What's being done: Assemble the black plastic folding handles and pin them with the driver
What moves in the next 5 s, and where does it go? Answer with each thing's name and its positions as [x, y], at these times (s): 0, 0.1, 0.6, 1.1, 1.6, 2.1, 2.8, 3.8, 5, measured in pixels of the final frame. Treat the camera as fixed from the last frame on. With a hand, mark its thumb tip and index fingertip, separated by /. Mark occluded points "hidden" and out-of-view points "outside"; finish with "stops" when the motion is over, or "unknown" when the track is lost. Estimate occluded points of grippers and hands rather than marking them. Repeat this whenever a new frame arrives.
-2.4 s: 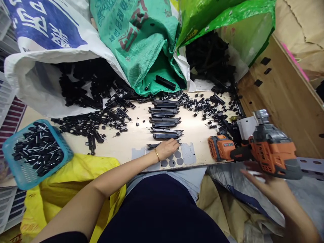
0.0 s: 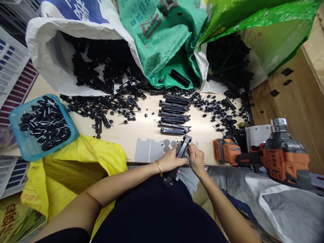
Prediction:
assembled black folding handle: [178, 159] [181, 154] [178, 155] [175, 143] [170, 143] [159, 139] [148, 135] [154, 128] hidden
bunch of black folding handles: [175, 115] [175, 115] [175, 115] [175, 115] [175, 115] [172, 114] [171, 118] [166, 120] [86, 189]
left hand: [187, 160]/[183, 154] [184, 159]/[181, 150] [170, 155]/[178, 145] [174, 153]/[174, 141] [170, 153]/[167, 142] unknown
right hand: [189, 145]/[189, 154] [191, 143]/[189, 154] [183, 144]/[188, 157] [182, 142]/[183, 150] [173, 140]/[177, 148] [176, 107]/[178, 103] [172, 99]/[174, 100] [165, 107]/[170, 109] [74, 190]/[87, 176]

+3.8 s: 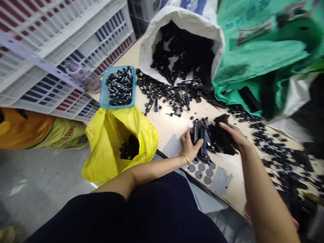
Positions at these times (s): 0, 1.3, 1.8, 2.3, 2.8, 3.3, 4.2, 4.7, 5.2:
bunch of black folding handles: [213, 137] [120, 152] [129, 149] hidden hidden hidden hidden hidden hidden
wide black plastic handle channel: [249, 99] [249, 99] [249, 99] [249, 99] [253, 101] [223, 164] [203, 157] stops
short black plastic link: hidden hidden hidden hidden hidden [196, 121] [191, 147] [198, 149] [199, 148]
yellow woven sack: [120, 143] [120, 143] [119, 150] [113, 135] stops
left hand: [203, 140]/[192, 127] [107, 147]/[106, 145] [133, 131]/[129, 121] unknown
right hand: [219, 125]/[219, 128] [114, 148]/[123, 142] [148, 142]/[147, 140] [221, 130]/[216, 131] [255, 107]/[256, 105] [227, 158]/[229, 155] [203, 162]/[207, 153] [200, 159]/[207, 149] [201, 160]/[207, 149]

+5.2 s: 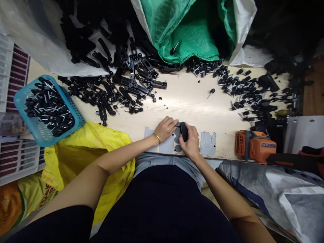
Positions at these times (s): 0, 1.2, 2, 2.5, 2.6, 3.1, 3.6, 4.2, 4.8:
wide black plastic handle channel: [184, 132] [189, 125] [189, 127] [188, 133] [187, 133] [182, 128] [188, 130] [187, 131] [189, 140]
short black plastic link: [177, 124] [180, 123] [182, 124] [176, 123] [176, 124] [170, 121] [172, 143] [179, 153] [187, 164]
long black forked plastic arm: hidden hidden hidden hidden hidden [216, 121] [215, 121] [205, 122] [218, 126]
left hand: [179, 128]/[180, 122] [185, 124]/[185, 120] [182, 125]/[186, 119] [177, 123]/[182, 117] [178, 123]/[182, 116] [171, 123]/[173, 114] [182, 132]/[183, 128] [195, 136]/[189, 132] [189, 146]/[189, 136]
right hand: [182, 135]/[184, 122] [185, 131]/[191, 115] [185, 131]/[187, 117] [296, 40]/[293, 46] [294, 44]/[292, 48] [228, 116]/[221, 108] [207, 120]/[210, 128] [197, 123]/[198, 127] [207, 121]/[196, 129]

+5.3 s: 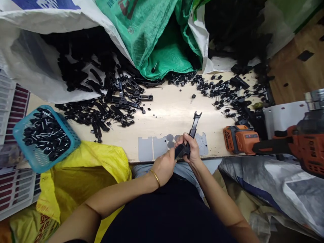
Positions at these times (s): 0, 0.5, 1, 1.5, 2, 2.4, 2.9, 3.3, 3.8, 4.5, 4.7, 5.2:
wide black plastic handle channel: [179, 151] [179, 149] [171, 137] [171, 131] stops
short black plastic link: [172, 160] [165, 156] [159, 152] [160, 139] [160, 139] [158, 139] [156, 138] [151, 141] stops
black-headed metal pin: [193, 97] [193, 97] [193, 97] [189, 103] [188, 133] [184, 133] hidden hidden hidden hidden hidden hidden
black-headed metal pin: hidden hidden hidden hidden hidden hidden hidden hidden hidden [129, 116] [132, 115] [150, 124]
small black plastic piece: hidden hidden hidden hidden [132, 121] [132, 128] [132, 128] hidden hidden hidden hidden hidden
left hand: [174, 159]/[174, 152] [171, 154]/[175, 149] [165, 138]/[173, 133] [152, 126]/[155, 122] [132, 123]/[135, 121] [128, 123]/[130, 119] [135, 124]/[136, 120] [163, 127]/[161, 125] [146, 129]/[148, 127] [129, 118]/[131, 114] [131, 117]/[132, 115] [149, 122]/[149, 119]
right hand: [185, 132]/[182, 143] [189, 134]/[186, 142] [195, 128]/[197, 130] [187, 99]/[189, 98] [190, 130]/[194, 128] [182, 134]/[182, 132] [184, 138]/[183, 128] [166, 135]/[168, 120] [207, 94]/[207, 86] [190, 118]/[189, 117] [189, 122]/[187, 121] [185, 133]/[184, 129]

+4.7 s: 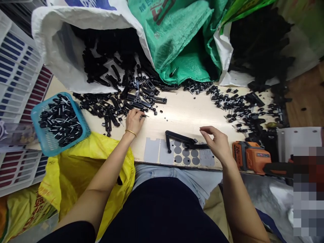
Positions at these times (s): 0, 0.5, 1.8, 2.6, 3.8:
wide black plastic handle channel: [181, 138] [180, 137] [183, 138] [169, 138] [185, 138]
long black forked plastic arm: [204, 146] [206, 146] [209, 149] [186, 155] [203, 146]
black-headed metal pin: [144, 115] [163, 127] [165, 131] hidden hidden
left hand: [143, 117]/[145, 116] [163, 125]/[162, 122] [169, 134]/[170, 133] [170, 147]/[159, 130] [183, 140]/[188, 138]
right hand: [202, 131]/[200, 130] [197, 141]/[195, 138] [193, 149]/[198, 140] [171, 144]/[167, 129] [203, 158]/[201, 154]

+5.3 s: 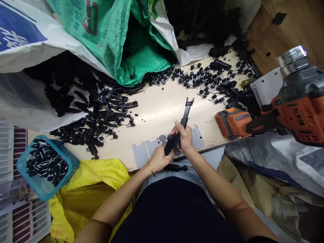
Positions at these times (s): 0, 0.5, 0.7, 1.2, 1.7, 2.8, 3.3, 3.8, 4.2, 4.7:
wide black plastic handle channel: [170, 144] [170, 146] [168, 156] [166, 158] [165, 155] [169, 165] [168, 168] [169, 145] [164, 131] [168, 139]
short black plastic link: [177, 167] [176, 169] [178, 174] [176, 178] [175, 175] [171, 189] [171, 190] [172, 162] [143, 144] [143, 137]
long black forked plastic arm: [184, 120] [185, 123] [180, 122] [184, 125] [181, 124] [186, 143] [191, 142] [198, 120] [185, 120] [189, 144]
left hand: [174, 155]/[173, 154] [178, 154]/[174, 154] [167, 140]/[176, 148] [163, 140]/[175, 151] [162, 139]/[173, 143] [175, 168]/[176, 162] [171, 172]/[171, 166] [173, 181]/[171, 138] [165, 137]/[165, 124] [168, 148]/[175, 134]
right hand: [175, 121]/[176, 134] [175, 123]/[175, 134] [172, 125]/[171, 136] [173, 128]/[171, 140] [172, 127]/[168, 137] [173, 144]/[175, 157] [173, 149]/[174, 162] [178, 124]/[176, 134] [186, 119]/[189, 117] [186, 148]/[191, 147]

